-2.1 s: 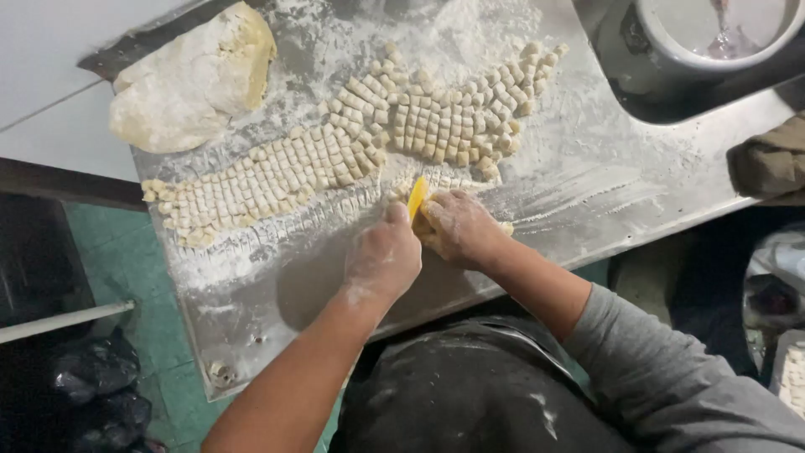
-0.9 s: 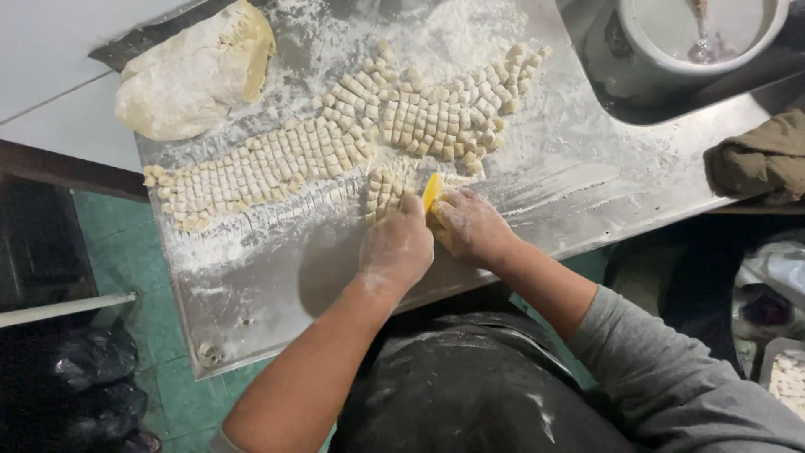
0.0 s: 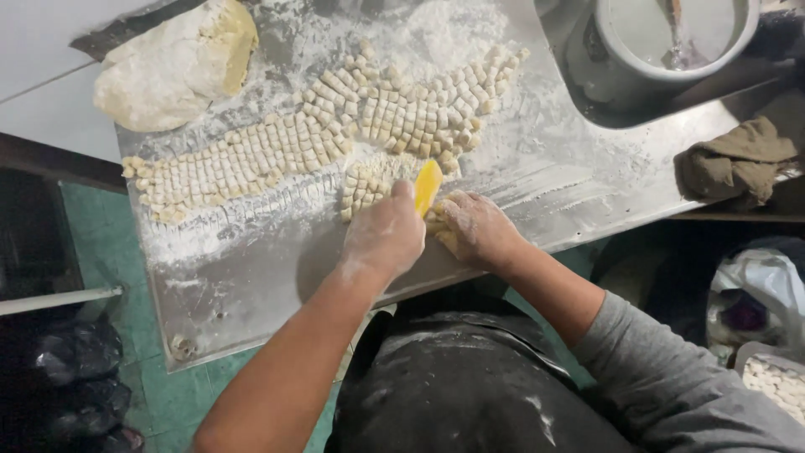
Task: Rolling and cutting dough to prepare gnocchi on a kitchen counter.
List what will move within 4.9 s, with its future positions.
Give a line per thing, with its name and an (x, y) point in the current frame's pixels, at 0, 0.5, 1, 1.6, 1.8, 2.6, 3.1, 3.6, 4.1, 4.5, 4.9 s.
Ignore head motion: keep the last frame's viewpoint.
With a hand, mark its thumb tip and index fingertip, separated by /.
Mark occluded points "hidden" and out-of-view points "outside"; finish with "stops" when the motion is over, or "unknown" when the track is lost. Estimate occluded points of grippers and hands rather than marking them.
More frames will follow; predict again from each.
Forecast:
yellow plastic dough scraper: (428, 187) (454, 189) (479, 191) (495, 163) (488, 165) (452, 162) (380, 182) (287, 243) (290, 268) (281, 281) (288, 254)
bunch of rolled dough ropes: (440, 221) (457, 215) (488, 208) (500, 194) (500, 201) (497, 212) hidden hidden hidden hidden hidden
left hand: (411, 207)/(402, 195) (435, 218)/(427, 209) (462, 216)/(450, 206) (477, 188)/(468, 178) (470, 193)/(458, 181) (439, 193)/(424, 185) (362, 211)/(352, 208) (276, 264)/(267, 260) (283, 294)/(274, 288) (278, 305)/(268, 297) (284, 274)/(275, 277)
right hand: (439, 234)/(436, 216) (454, 229)/(455, 223) (486, 221)/(486, 208) (493, 217)/(494, 212) (509, 213)/(509, 203) (494, 217)/(502, 214) (420, 212)/(424, 169) (363, 158)/(355, 150) outside outside (350, 90)/(345, 77)

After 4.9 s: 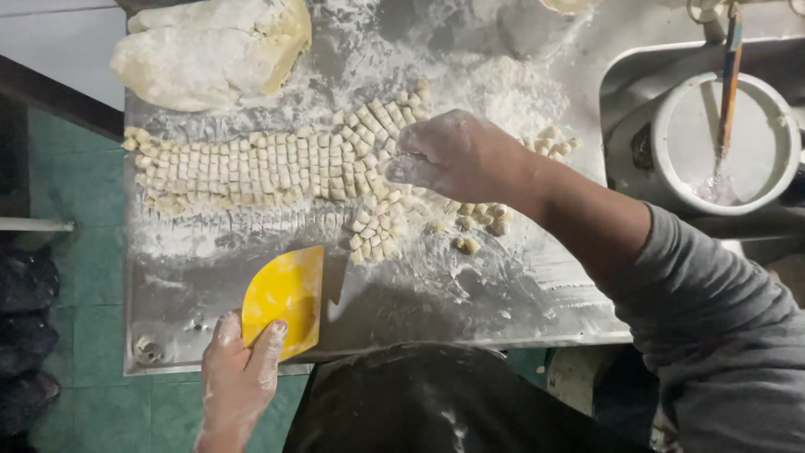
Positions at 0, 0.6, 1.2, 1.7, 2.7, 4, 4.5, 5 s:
yellow plastic dough scraper: (284, 301) (246, 292) (131, 280) (129, 161) (239, 141) (252, 143) (313, 151) (277, 161)
batch of cut gnocchi pieces: (346, 166) (346, 166) (346, 166) (354, 187) (401, 170) (391, 182) (378, 169) (379, 160)
left hand: (276, 327)/(264, 322) (237, 313)/(230, 309) (113, 296)/(117, 281) (114, 165)/(110, 152) (227, 148)/(230, 131) (239, 154)/(234, 144) (314, 166)/(308, 158) (267, 166)/(265, 154)
right hand: (408, 162)/(404, 142) (446, 172)/(434, 167) (210, 146)/(220, 144) (168, 226)/(154, 188) (288, 166)/(316, 128) (435, 144)/(435, 124) (431, 142)/(449, 119) (435, 163)/(447, 129)

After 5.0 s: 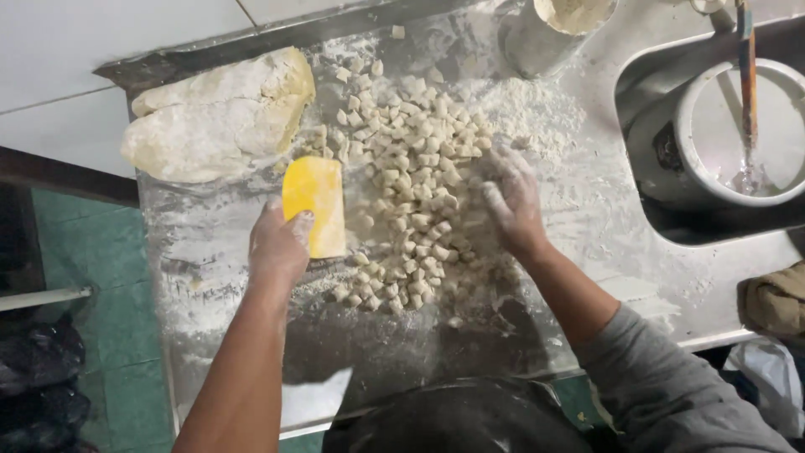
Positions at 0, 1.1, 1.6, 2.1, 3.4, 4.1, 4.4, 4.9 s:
yellow plastic dough scraper: (314, 206) (381, 213) (317, 223) (387, 172) (468, 151) (506, 185) (369, 79) (308, 161)
batch of cut gnocchi pieces: (413, 182) (416, 145) (417, 152) (434, 164) (440, 217) (441, 237) (434, 217) (424, 223)
left hand: (307, 215)/(301, 200) (398, 242)/(387, 227) (308, 233)/(302, 227) (372, 195)/(363, 192) (436, 144)/(427, 155) (478, 167)/(478, 176) (363, 106)/(353, 78) (297, 199)/(288, 184)
right hand: (482, 187)/(490, 149) (414, 239)/(434, 193) (468, 164)/(494, 121) (454, 172)/(459, 136) (531, 187)/(547, 142) (547, 183)/(555, 137) (537, 184)/(545, 139) (517, 180)/(529, 140)

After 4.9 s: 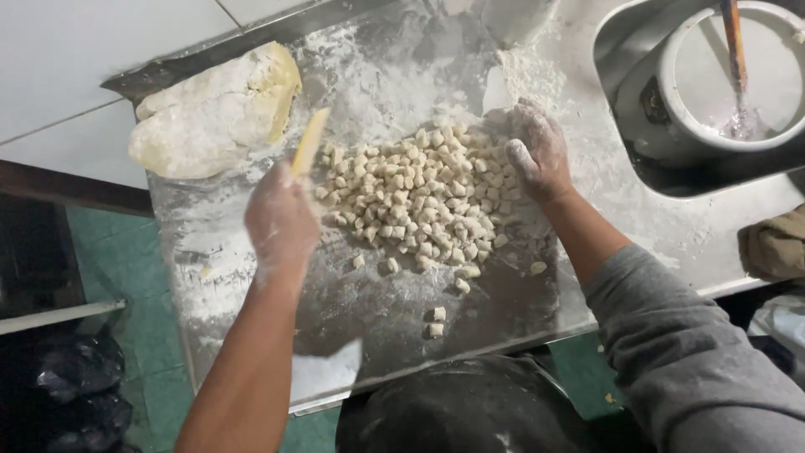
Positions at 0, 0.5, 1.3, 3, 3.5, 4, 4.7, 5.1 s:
yellow plastic dough scraper: (308, 143) (314, 208) (303, 192) hidden hidden hidden (123, 188) (123, 188)
rectangular metal tray: hidden hidden outside outside outside outside (692, 413) (546, 362)
batch of cut gnocchi pieces: (421, 195) (433, 178) (439, 183) (403, 150) stops
left hand: (300, 178)/(292, 166) (280, 234)/(284, 219) (287, 205)/(278, 192) unknown
right hand: (506, 145)/(516, 109) (436, 306)/(442, 250) (494, 269)/(522, 221) (597, 414)/(623, 402) outside outside (659, 405)/(655, 404) (549, 443)/(545, 440)

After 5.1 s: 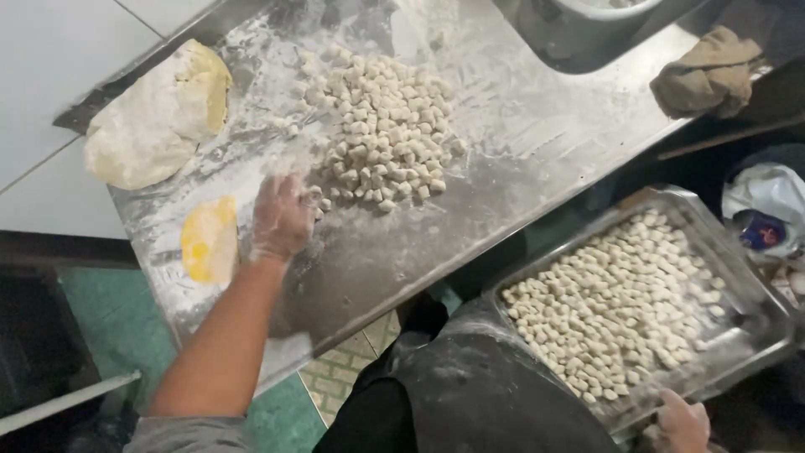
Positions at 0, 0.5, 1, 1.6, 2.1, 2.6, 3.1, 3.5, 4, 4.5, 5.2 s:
rectangular metal tray: (629, 308) (515, 305) (501, 289) (515, 287) (511, 297) (517, 309) (521, 310) (522, 313) (514, 310) (507, 306) (506, 292)
batch of cut gnocchi pieces: (384, 126) (367, 139) (387, 143) (395, 137) (391, 126) (400, 129) (408, 168) (411, 206) (404, 208) (419, 249) (468, 266)
left hand: (320, 199)/(313, 181) (340, 136)/(329, 96) (422, 222)/(432, 185) (324, 182)/(308, 144) (464, 302)/(466, 264) (338, 66)/(334, 49) (432, 68)/(433, 40) (479, 245)/(498, 226) (399, 114)/(404, 96) (418, 196)/(429, 177) (441, 258)/(458, 223)
right hand: (666, 397)/(660, 395) (552, 363)/(560, 350) (537, 340)/(544, 321) (538, 342)/(547, 323) (525, 348)/(535, 328) (545, 362)/(556, 340) (541, 367)/(551, 345) (541, 366)/(549, 346) (536, 363)/(544, 343) (533, 357)/(542, 339) (536, 346)/(543, 330)

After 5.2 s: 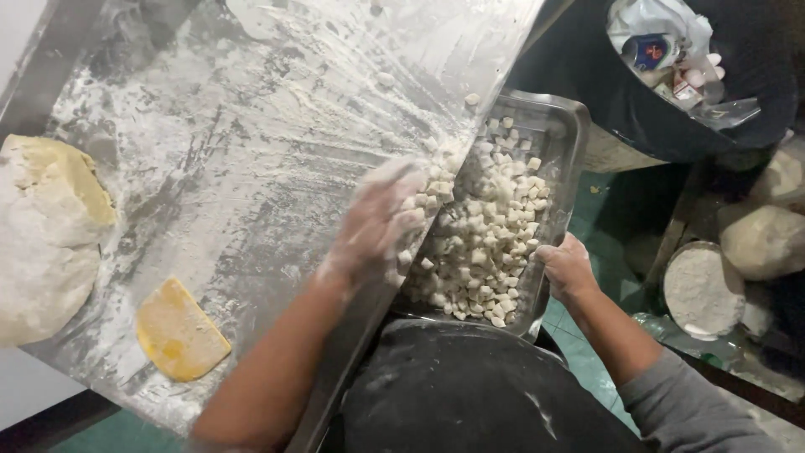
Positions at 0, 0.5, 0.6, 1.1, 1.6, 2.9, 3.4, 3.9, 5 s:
rectangular metal tray: (491, 216) (495, 217) (491, 218) (494, 217) (476, 212) (542, 137) (379, 139) (378, 162) outside
batch of cut gnocchi pieces: (453, 208) (485, 230) (482, 230) (489, 227) (475, 227) (533, 145) (388, 145) (391, 164) outside
left hand: (424, 213)/(419, 172) (417, 160)/(391, 122) (423, 166)/(390, 121) (381, 56)/(368, 34) (451, 154)/(431, 118) (429, 186)/(432, 177) (367, 251)/(366, 236) (392, 251)/(395, 238) (441, 65)/(416, 70)
right hand: (536, 250)/(534, 233) (542, 256)/(539, 237) (541, 257)/(541, 237) (555, 261)/(552, 241) (539, 253)/(537, 234) (667, 125)/(637, 102) outside outside outside

